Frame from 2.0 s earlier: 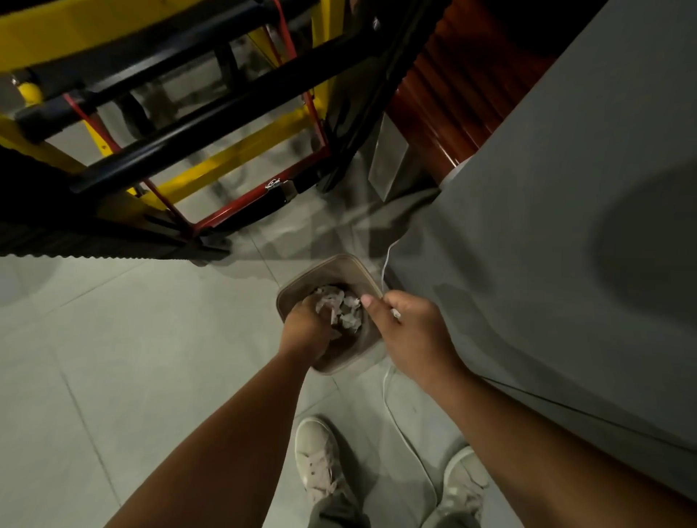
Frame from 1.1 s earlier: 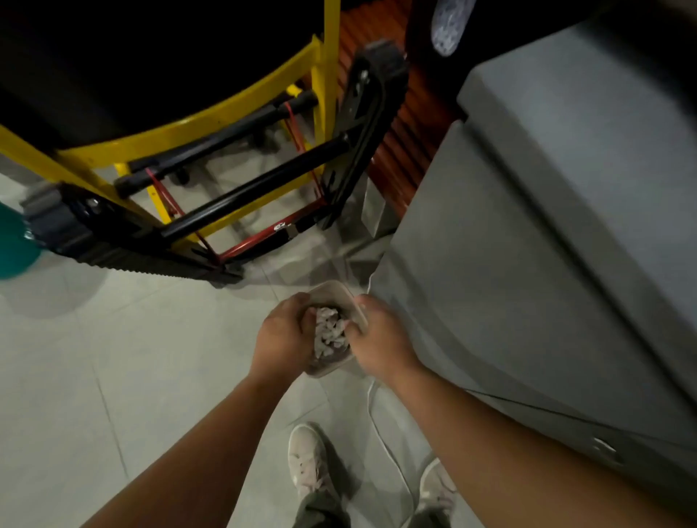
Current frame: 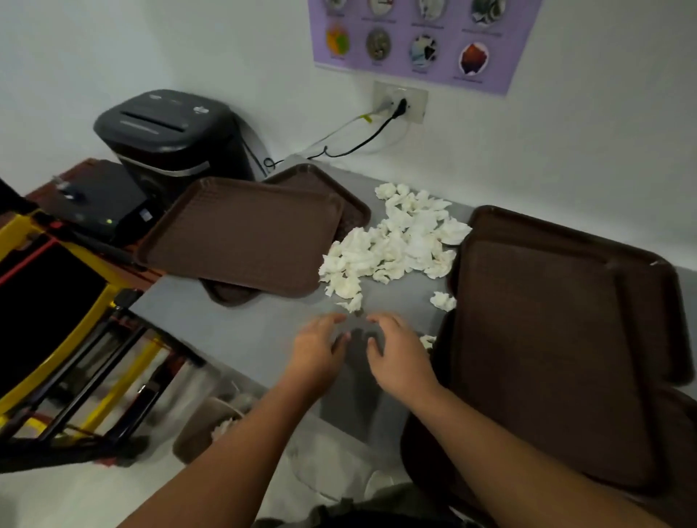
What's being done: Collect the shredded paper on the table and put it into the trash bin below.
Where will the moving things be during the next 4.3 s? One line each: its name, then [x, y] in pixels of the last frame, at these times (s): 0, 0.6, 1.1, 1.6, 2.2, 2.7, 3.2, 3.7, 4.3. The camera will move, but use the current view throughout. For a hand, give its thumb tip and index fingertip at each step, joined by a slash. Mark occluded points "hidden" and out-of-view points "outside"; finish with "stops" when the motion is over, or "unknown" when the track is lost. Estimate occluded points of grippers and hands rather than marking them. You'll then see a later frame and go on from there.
crumpled white paper piece: [427, 341] [411, 346] [369, 295] hidden hidden hidden hidden hidden hidden
twisted white paper scrap: [391, 377] [391, 377] [391, 377] [382, 365] hidden hidden hidden hidden [211, 422]
left hand: [347, 332]/[344, 314] [409, 353]/[415, 335] [373, 296]/[376, 293] [343, 283]/[331, 307] [235, 322]/[224, 359] [131, 400]/[141, 421] [179, 422]/[186, 435] [205, 420]/[211, 425] [188, 438]/[189, 432]
right hand: [371, 337]/[368, 315] [457, 342]/[452, 322] [394, 362]/[402, 332] [383, 368]/[377, 359] [256, 317]/[285, 338] [152, 382]/[168, 397] [174, 406]/[180, 412] [209, 418]/[218, 423] [200, 423]/[205, 426]

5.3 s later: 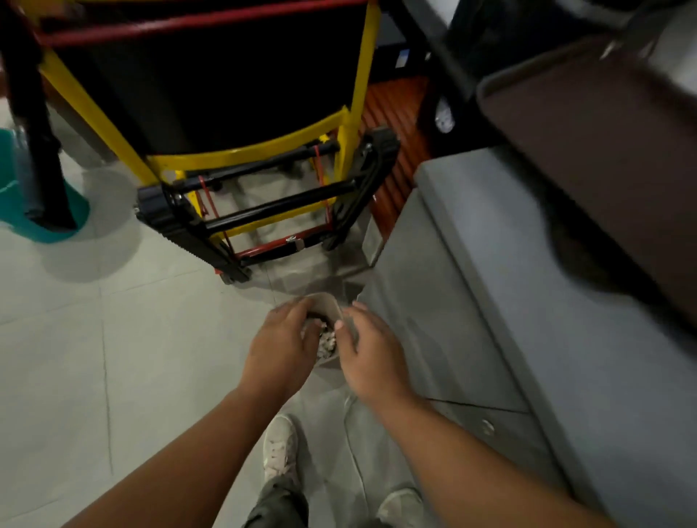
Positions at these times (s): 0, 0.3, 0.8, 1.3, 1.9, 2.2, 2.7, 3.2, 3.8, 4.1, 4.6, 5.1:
left hand: [314, 322]/[315, 302] [463, 290]/[447, 242] outside outside outside outside outside outside outside outside outside [369, 281]/[353, 338]
right hand: [340, 322]/[342, 308] [493, 293]/[483, 248] outside outside outside outside outside outside outside outside outside [431, 272]/[447, 342]

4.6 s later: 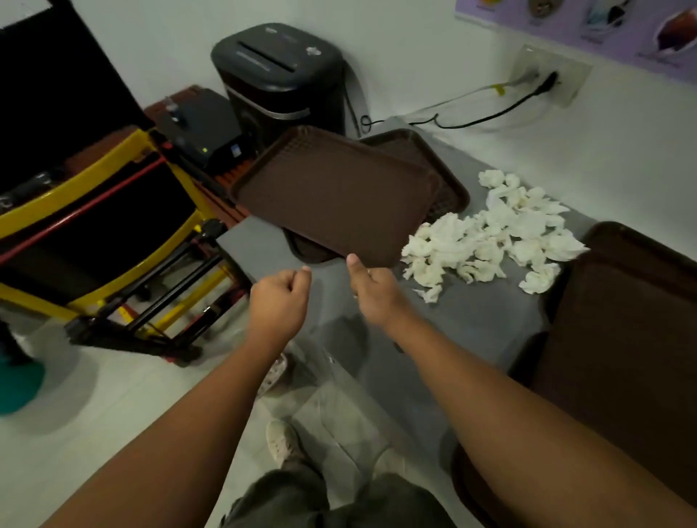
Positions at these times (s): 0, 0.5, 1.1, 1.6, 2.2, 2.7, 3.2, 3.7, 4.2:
left hand: [305, 266]/[292, 301] [193, 317]/[190, 347] [229, 348]/[235, 355] [227, 339]/[232, 338] [221, 347]/[223, 342] [225, 354]/[227, 348] [186, 317]/[186, 303] [292, 269]/[292, 250] [457, 295]/[464, 279]
right hand: [348, 255]/[366, 293] [207, 300]/[230, 326] [221, 330]/[228, 342] [225, 322]/[227, 336] [228, 329]/[233, 334] [239, 344]/[246, 336] [199, 316]/[201, 297] [324, 288]/[325, 259] [497, 312]/[504, 286]

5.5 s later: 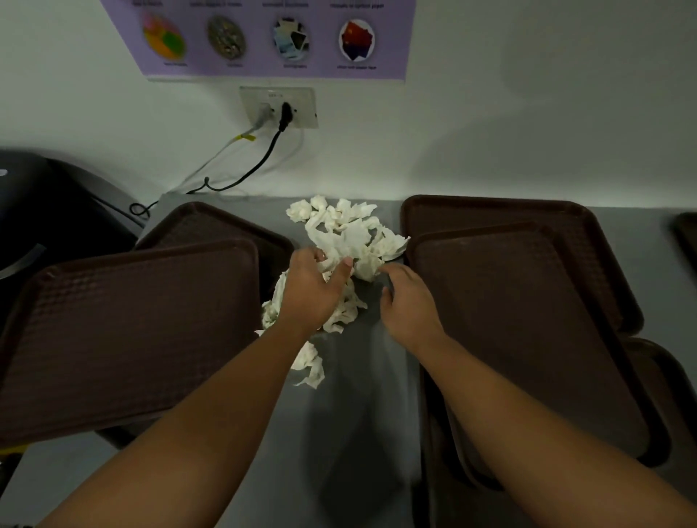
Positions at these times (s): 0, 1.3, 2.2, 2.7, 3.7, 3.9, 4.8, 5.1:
crumpled white paper clump: [330, 270] [304, 264] hidden hidden hidden hidden hidden hidden
bunch of white paper scraps: [389, 245] [374, 259] hidden hidden hidden hidden hidden hidden
left hand: [347, 259]/[325, 264] [311, 265]/[309, 253] [80, 494]/outside outside outside outside outside outside
right hand: [387, 288]/[380, 267] [395, 263]/[384, 258] [104, 470]/[168, 486] outside outside outside outside outside

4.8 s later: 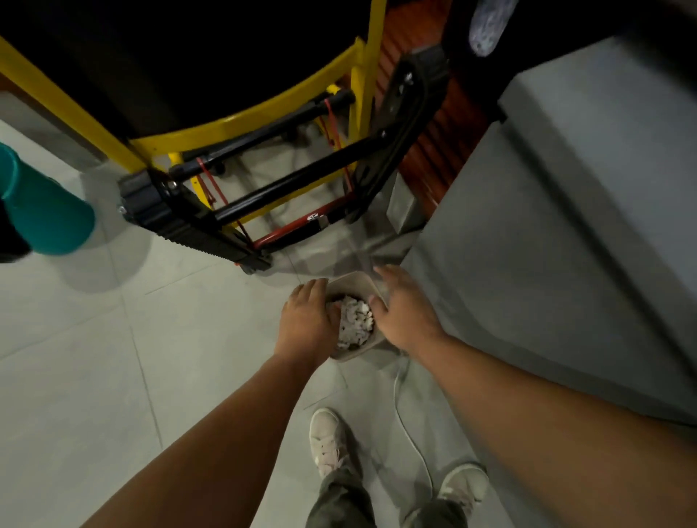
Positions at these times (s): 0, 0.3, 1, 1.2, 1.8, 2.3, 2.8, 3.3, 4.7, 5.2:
left hand: [336, 300]/[322, 278] [432, 262]/[399, 210] unknown
right hand: [371, 295]/[377, 266] [454, 242]/[449, 183] unknown

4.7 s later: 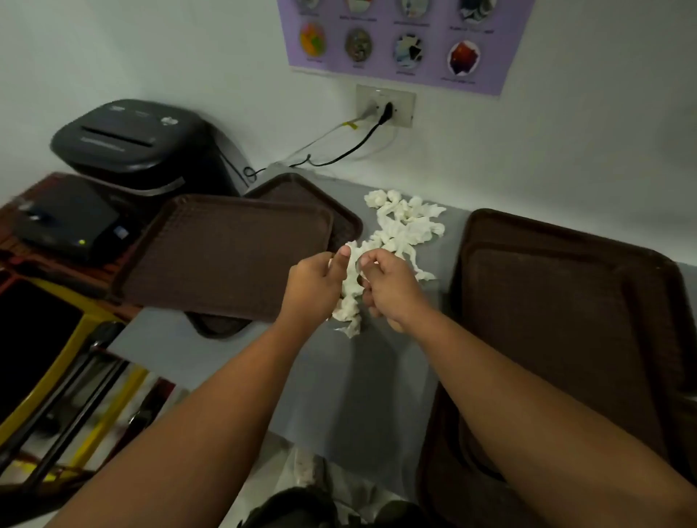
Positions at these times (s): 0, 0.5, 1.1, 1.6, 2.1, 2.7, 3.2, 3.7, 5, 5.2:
crumpled white paper wad: [364, 278] hidden hidden hidden hidden [179, 455] hidden hidden hidden hidden
left hand: [344, 248]/[331, 285] [159, 386]/[181, 404] [95, 454]/[107, 485] [163, 464]/[171, 466] [180, 456]/[185, 458] [153, 501]/[148, 494] [142, 504]/[135, 496] [96, 465]/[85, 447] [369, 290]/[368, 271] [386, 286]/[388, 272]
right hand: [364, 258]/[358, 271] [174, 370]/[207, 396] [92, 440]/[127, 444] [136, 441]/[158, 447] [162, 437]/[180, 444] [178, 462]/[178, 458] [171, 467]/[173, 444] [105, 452]/[103, 423] [400, 290]/[398, 272] [410, 289]/[408, 269]

